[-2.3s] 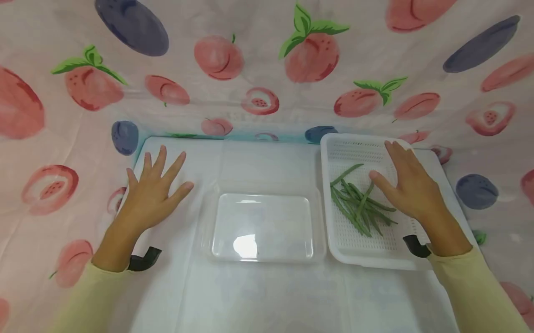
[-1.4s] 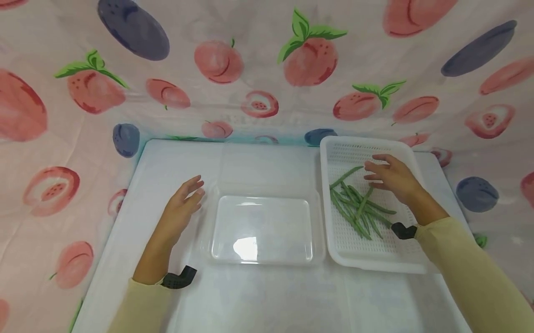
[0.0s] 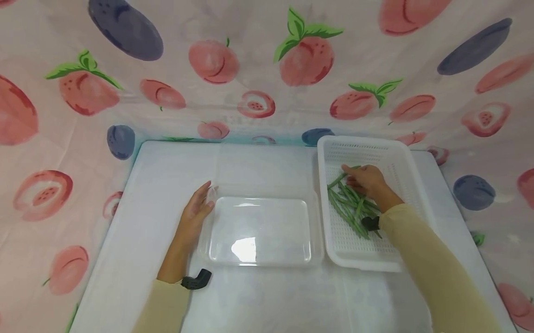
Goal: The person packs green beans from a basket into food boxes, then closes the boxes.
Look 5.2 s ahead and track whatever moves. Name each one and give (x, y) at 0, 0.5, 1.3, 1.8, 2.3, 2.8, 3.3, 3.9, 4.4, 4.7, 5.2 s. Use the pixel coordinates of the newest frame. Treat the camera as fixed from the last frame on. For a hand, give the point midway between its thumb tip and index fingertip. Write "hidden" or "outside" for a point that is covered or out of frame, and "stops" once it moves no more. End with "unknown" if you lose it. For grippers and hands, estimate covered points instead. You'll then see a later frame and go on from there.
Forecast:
green bean: (344, 175) (345, 176) (346, 177) (349, 179) (351, 177) (350, 179) (343, 182) (320, 187) (302, 189) (292, 193) (273, 196)
right hand: (348, 169) (346, 174) (350, 172) (354, 169) (352, 171) (350, 170) (343, 170) (322, 172) (304, 175) (293, 178) (274, 181)

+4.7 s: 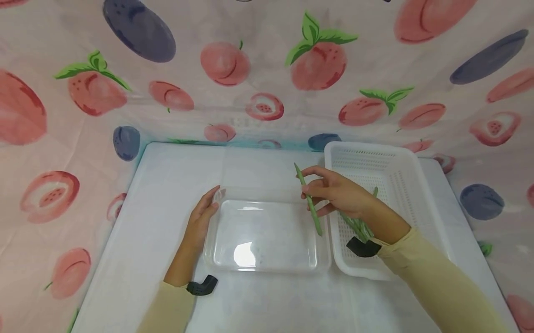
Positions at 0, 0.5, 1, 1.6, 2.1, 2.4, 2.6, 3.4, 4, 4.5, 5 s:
green bean: (310, 199) (292, 202) (277, 204) (269, 209) (270, 210) (269, 209) (238, 235) stops
right hand: (302, 183) (283, 185) (268, 189) (259, 196) (259, 196) (259, 195) (259, 196) (305, 176) (353, 175) (366, 182) (371, 185)

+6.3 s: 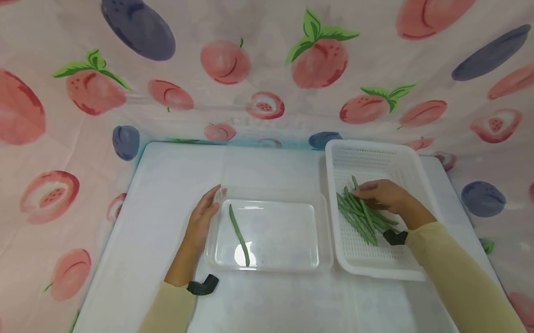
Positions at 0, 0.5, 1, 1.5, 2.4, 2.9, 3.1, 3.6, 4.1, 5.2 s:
green bean: (363, 203) (362, 194) (354, 193) (338, 195) (310, 201) (294, 203) (290, 203) (282, 203) (271, 205) (263, 211)
right hand: (355, 192) (354, 181) (345, 180) (331, 183) (302, 186) (286, 188) (281, 188) (272, 190) (261, 193) (253, 198)

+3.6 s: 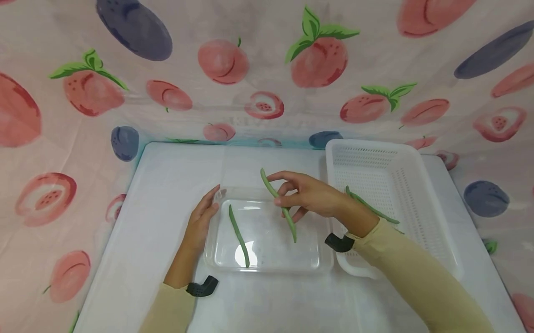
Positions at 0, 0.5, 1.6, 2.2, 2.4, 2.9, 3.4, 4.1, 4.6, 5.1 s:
green bean: (281, 204) (270, 207) (262, 212) (246, 242) stops
right hand: (272, 191) (261, 194) (252, 199) (258, 201) (267, 196) (309, 179) (352, 171) (369, 185) (367, 191) (362, 197)

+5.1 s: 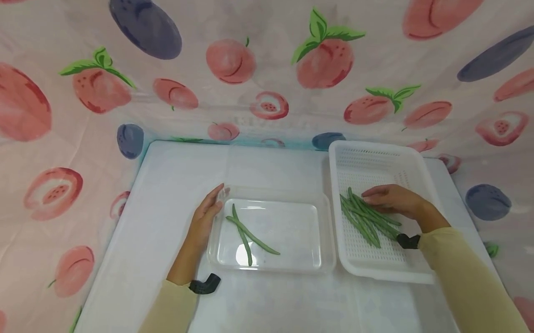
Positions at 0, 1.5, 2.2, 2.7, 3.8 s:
green bean: (380, 215) (380, 203) (375, 199) (365, 201) (334, 199)
right hand: (364, 198) (370, 191) (369, 183) (358, 187) (331, 189)

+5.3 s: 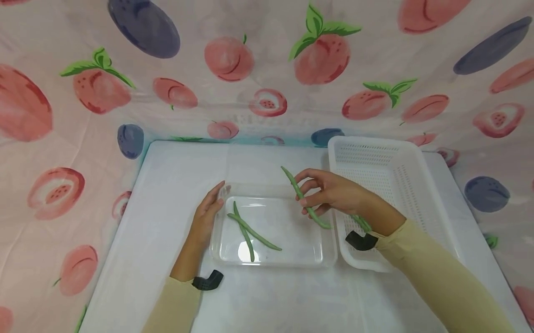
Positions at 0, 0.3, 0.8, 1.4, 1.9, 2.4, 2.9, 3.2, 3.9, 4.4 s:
green bean: (302, 199) (294, 200) (281, 203) (270, 207) (266, 208) (266, 208) (262, 221) stops
right hand: (297, 193) (289, 194) (275, 197) (264, 201) (258, 201) (259, 200) (265, 197) (279, 191) (326, 174) (355, 174)

